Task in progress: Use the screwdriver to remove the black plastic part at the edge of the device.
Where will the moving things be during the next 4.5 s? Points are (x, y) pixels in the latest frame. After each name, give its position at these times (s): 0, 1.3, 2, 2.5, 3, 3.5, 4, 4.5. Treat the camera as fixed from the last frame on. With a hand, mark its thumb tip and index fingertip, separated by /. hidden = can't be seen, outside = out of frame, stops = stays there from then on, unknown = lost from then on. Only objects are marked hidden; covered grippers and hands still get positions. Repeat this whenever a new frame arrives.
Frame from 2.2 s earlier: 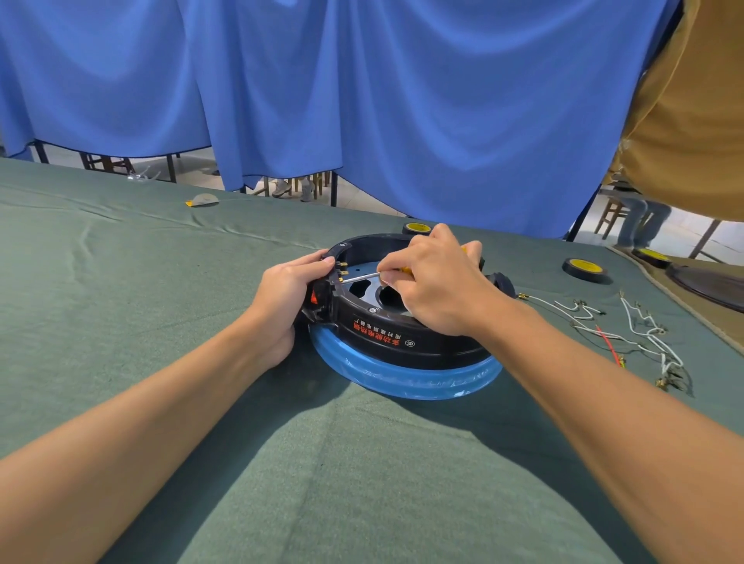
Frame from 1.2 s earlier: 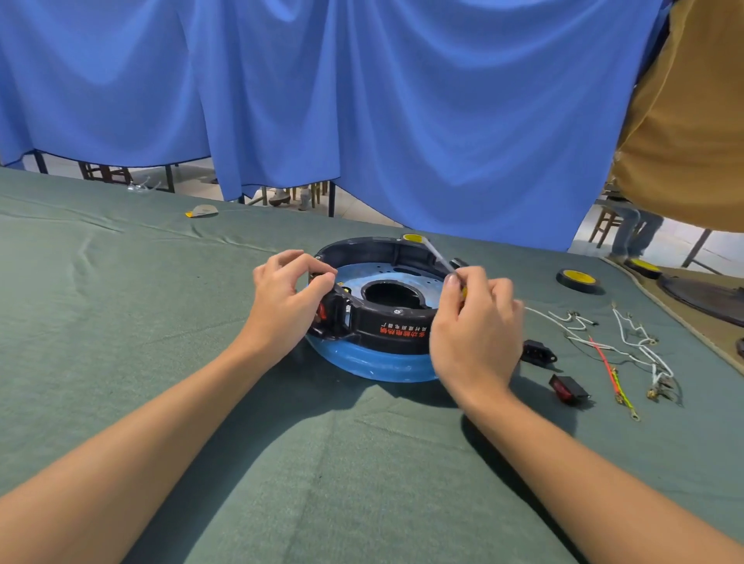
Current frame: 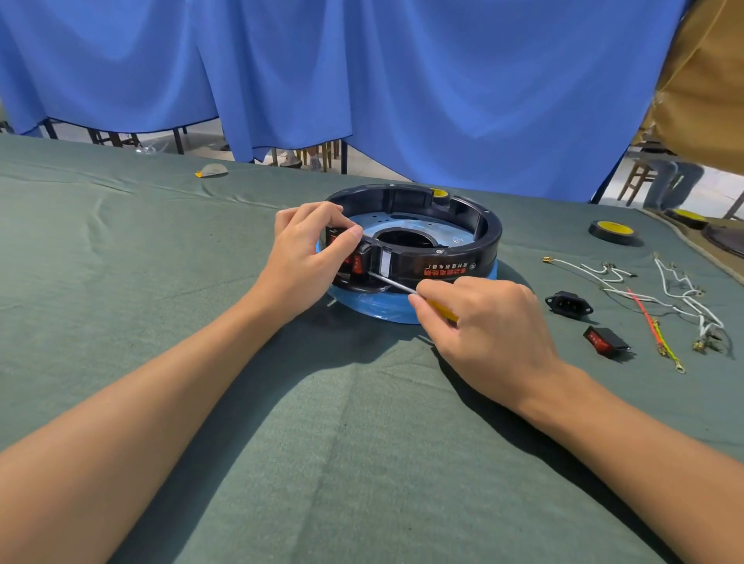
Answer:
yellow-handled screwdriver: (421, 297) (409, 273) (412, 269) (350, 342) (484, 321) (574, 345) (581, 334) (611, 318)
red and black rocker switch: (360, 263) (351, 267) (350, 320) (335, 321) (455, 321) (548, 344) (545, 353) (569, 329)
left hand: (355, 227)/(358, 232) (350, 224)/(353, 237) (334, 217)/(349, 209) (323, 216)/(336, 209) (340, 218)/(345, 208) (413, 238)/(412, 238) (406, 243)/(406, 243) (404, 245)/(403, 246)
right hand: (417, 292)/(435, 313) (396, 264)/(397, 277) (395, 279)/(407, 299) (373, 333)/(320, 316) (444, 327)/(432, 301) (536, 371)/(561, 346) (543, 361)/(525, 332) (569, 343)/(555, 317)

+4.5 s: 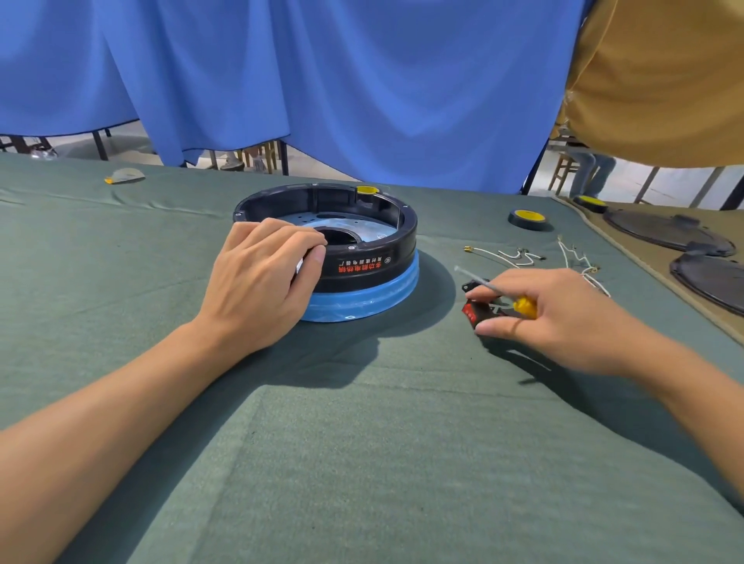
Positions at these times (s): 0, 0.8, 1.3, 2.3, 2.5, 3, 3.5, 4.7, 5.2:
black and blue round cooker base: (331, 251) (329, 254) (330, 252) (330, 263) (325, 283) (335, 308) (335, 310) stops
yellow-handled screwdriver: (511, 299) (555, 247) (500, 297) (470, 218) (435, 200) (331, 245) (307, 249) (309, 254) (291, 272)
left hand: (314, 243)/(317, 245) (314, 244)/(313, 248) (314, 244)/(315, 249) (257, 236)/(267, 230) (239, 244)/(266, 219) (247, 226)/(268, 227) stops
right hand: (478, 325)/(466, 302) (512, 258)/(498, 251) (474, 317)/(454, 296) (438, 224)/(436, 195) (404, 192)/(402, 192) (314, 245)/(305, 251) (287, 244)/(279, 255) (291, 246)/(280, 257) (282, 271)/(257, 274)

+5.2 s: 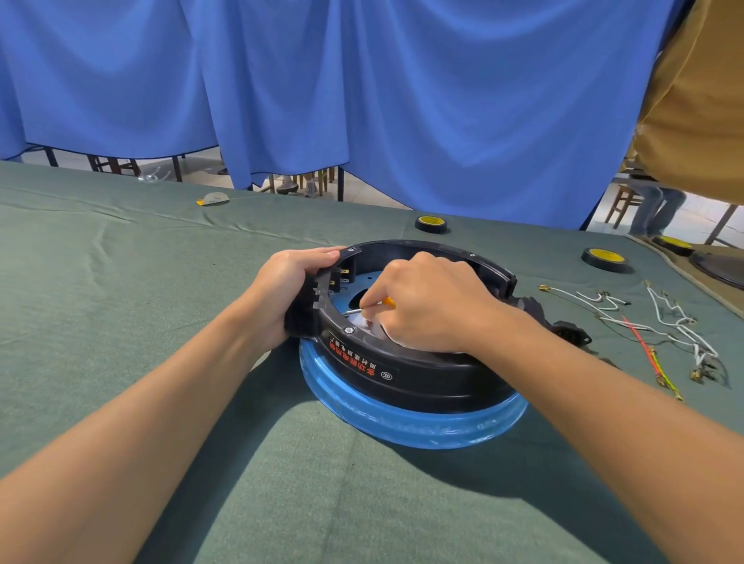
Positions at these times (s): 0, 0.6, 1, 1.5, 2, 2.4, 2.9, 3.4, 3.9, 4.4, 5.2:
black and blue round cooker base: (413, 347) (409, 325) (409, 302) (404, 298) (406, 295) (411, 291) (410, 289) (412, 305) (408, 301) (435, 308) (444, 312)
yellow-handled screwdriver: (381, 303) (487, 248) (501, 217) (371, 326) (327, 317) (342, 292) (341, 328) (262, 366) (368, 380) (609, 339) (630, 380)
red and black rocker switch: (320, 290) (320, 290) (320, 290) (320, 290) (306, 292) (305, 296) (242, 382) (235, 401) (339, 419) (568, 368) (621, 432)
left hand: (335, 258)/(352, 256) (327, 260)/(344, 250) (327, 254)/(333, 244) (330, 256)/(342, 234) (327, 250)/(342, 237) (314, 244)/(338, 238) (314, 246)/(338, 239) (309, 243)/(333, 238) (307, 224)/(328, 227) (446, 294)/(440, 288) (603, 440)/(585, 371)
right hand: (375, 302)/(348, 302) (489, 239)/(482, 248) (506, 213)/(502, 222) (380, 331)/(391, 339) (360, 336)/(358, 339) (379, 325)/(381, 329) (321, 330)/(344, 341) (224, 417)/(238, 341) (340, 427)/(339, 397) (573, 361)/(557, 368) (639, 412)/(589, 411)

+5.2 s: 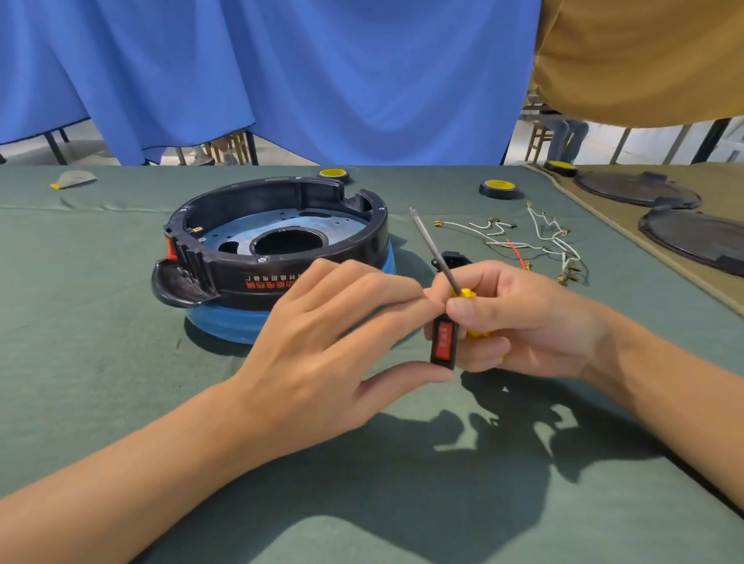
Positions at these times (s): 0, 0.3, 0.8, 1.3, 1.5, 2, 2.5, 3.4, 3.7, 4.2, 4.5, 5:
black and blue round cooker base: (279, 258) (279, 258) (279, 258) (279, 256) (279, 256) (276, 254) (285, 258) (277, 324) (275, 326) (278, 326) stops
yellow-handled screwdriver: (458, 290) (434, 305) (545, 232) (516, 289) (514, 296) (518, 294) (452, 237) (272, 223) (252, 230) (257, 223) (249, 235) (242, 240)
red and black rocker switch: (444, 341) (422, 338) (504, 245) (498, 309) (498, 310) (499, 307) (465, 316) stops
left hand: (446, 353)/(426, 290) (438, 343)/(402, 297) (349, 266)/(333, 246) (327, 267)/(309, 246) (328, 270)/(309, 247) (329, 271)/(313, 250) (212, 234)/(214, 239) (182, 212)/(210, 220) (181, 226)/(210, 222) stops
right hand: (458, 318)/(433, 328) (429, 315)/(390, 324) (496, 252)/(502, 251) (491, 320)/(493, 298) (489, 325)/(495, 301) (492, 322)/(499, 302) (451, 228)/(452, 255) (248, 217)/(248, 238) (233, 221)/(230, 239) (248, 219)/(248, 242) (242, 227)/(240, 250) (240, 233)/(250, 258)

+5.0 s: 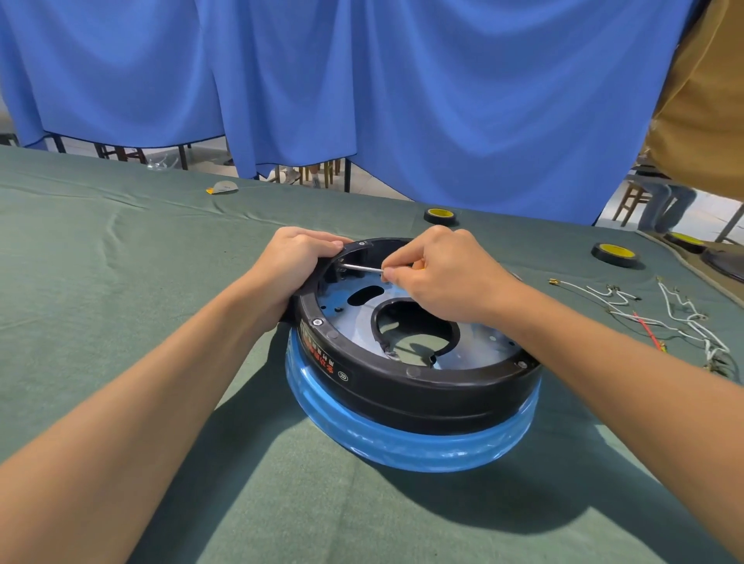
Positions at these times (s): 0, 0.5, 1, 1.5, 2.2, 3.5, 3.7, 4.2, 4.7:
black and blue round cooker base: (414, 354) (413, 353) (414, 352) (408, 322) (407, 288) stops
yellow-handled screwdriver: (393, 271) (394, 278) (412, 276) (501, 244) (524, 217) (391, 318) (419, 342) (464, 286) (540, 283)
red and black rocker switch: hidden hidden hidden hidden (314, 281) (295, 280) (295, 288) (364, 292) (476, 300)
left hand: (335, 250)/(357, 247) (335, 251)/(355, 247) (339, 251)/(353, 252) (320, 247)/(333, 243) (325, 248)/(346, 233) (304, 218)/(319, 238) (279, 205)/(297, 259) (312, 151)/(303, 226) (429, 182)/(429, 259)
right hand: (394, 265)/(394, 288) (390, 271)/(375, 293) (403, 269)/(393, 289) (491, 230)/(488, 246) (513, 234)/(526, 228) (389, 327)/(386, 316) (418, 351)/(411, 336) (459, 289)/(452, 293) (476, 298)/(486, 319)

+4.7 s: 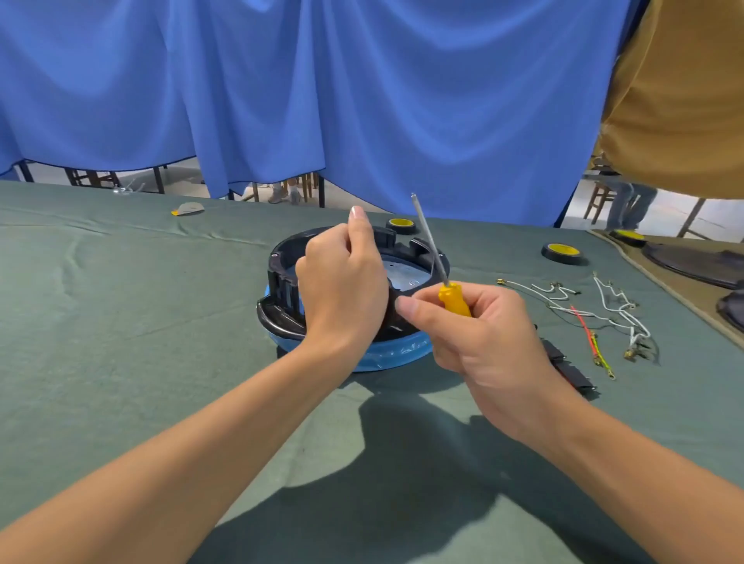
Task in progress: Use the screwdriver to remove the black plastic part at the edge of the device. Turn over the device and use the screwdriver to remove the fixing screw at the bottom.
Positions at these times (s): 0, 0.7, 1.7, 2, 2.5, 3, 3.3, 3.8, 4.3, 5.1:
black and blue round cooker base: (357, 297) (357, 292) (357, 295) (357, 295) (357, 295) (361, 269) (359, 245) (379, 187) (373, 238) (362, 298)
yellow-handled screwdriver: (448, 286) (537, 326) (527, 349) (530, 350) (533, 314) (498, 258) (495, 225) (494, 185) (495, 198) (459, 216)
red and black rocker switch: (394, 305) (508, 361) (522, 377) (526, 377) stops
left hand: (352, 200)/(355, 270) (412, 302)/(416, 296) (413, 308)/(425, 280) (411, 308)/(423, 281) (426, 315)/(396, 301) (421, 266)/(384, 247) (398, 289)/(376, 212) (377, 122)/(360, 118) (326, 171)/(335, 194) (304, 223)/(278, 246)
right hand: (392, 303)/(405, 322) (512, 343)/(539, 362) (504, 383)/(514, 373) (509, 384)/(522, 372) (501, 314)/(517, 355) (440, 265)/(445, 268) (438, 240)/(445, 235) (460, 179)/(465, 213) (474, 230)/(482, 225) (461, 254)/(468, 237)

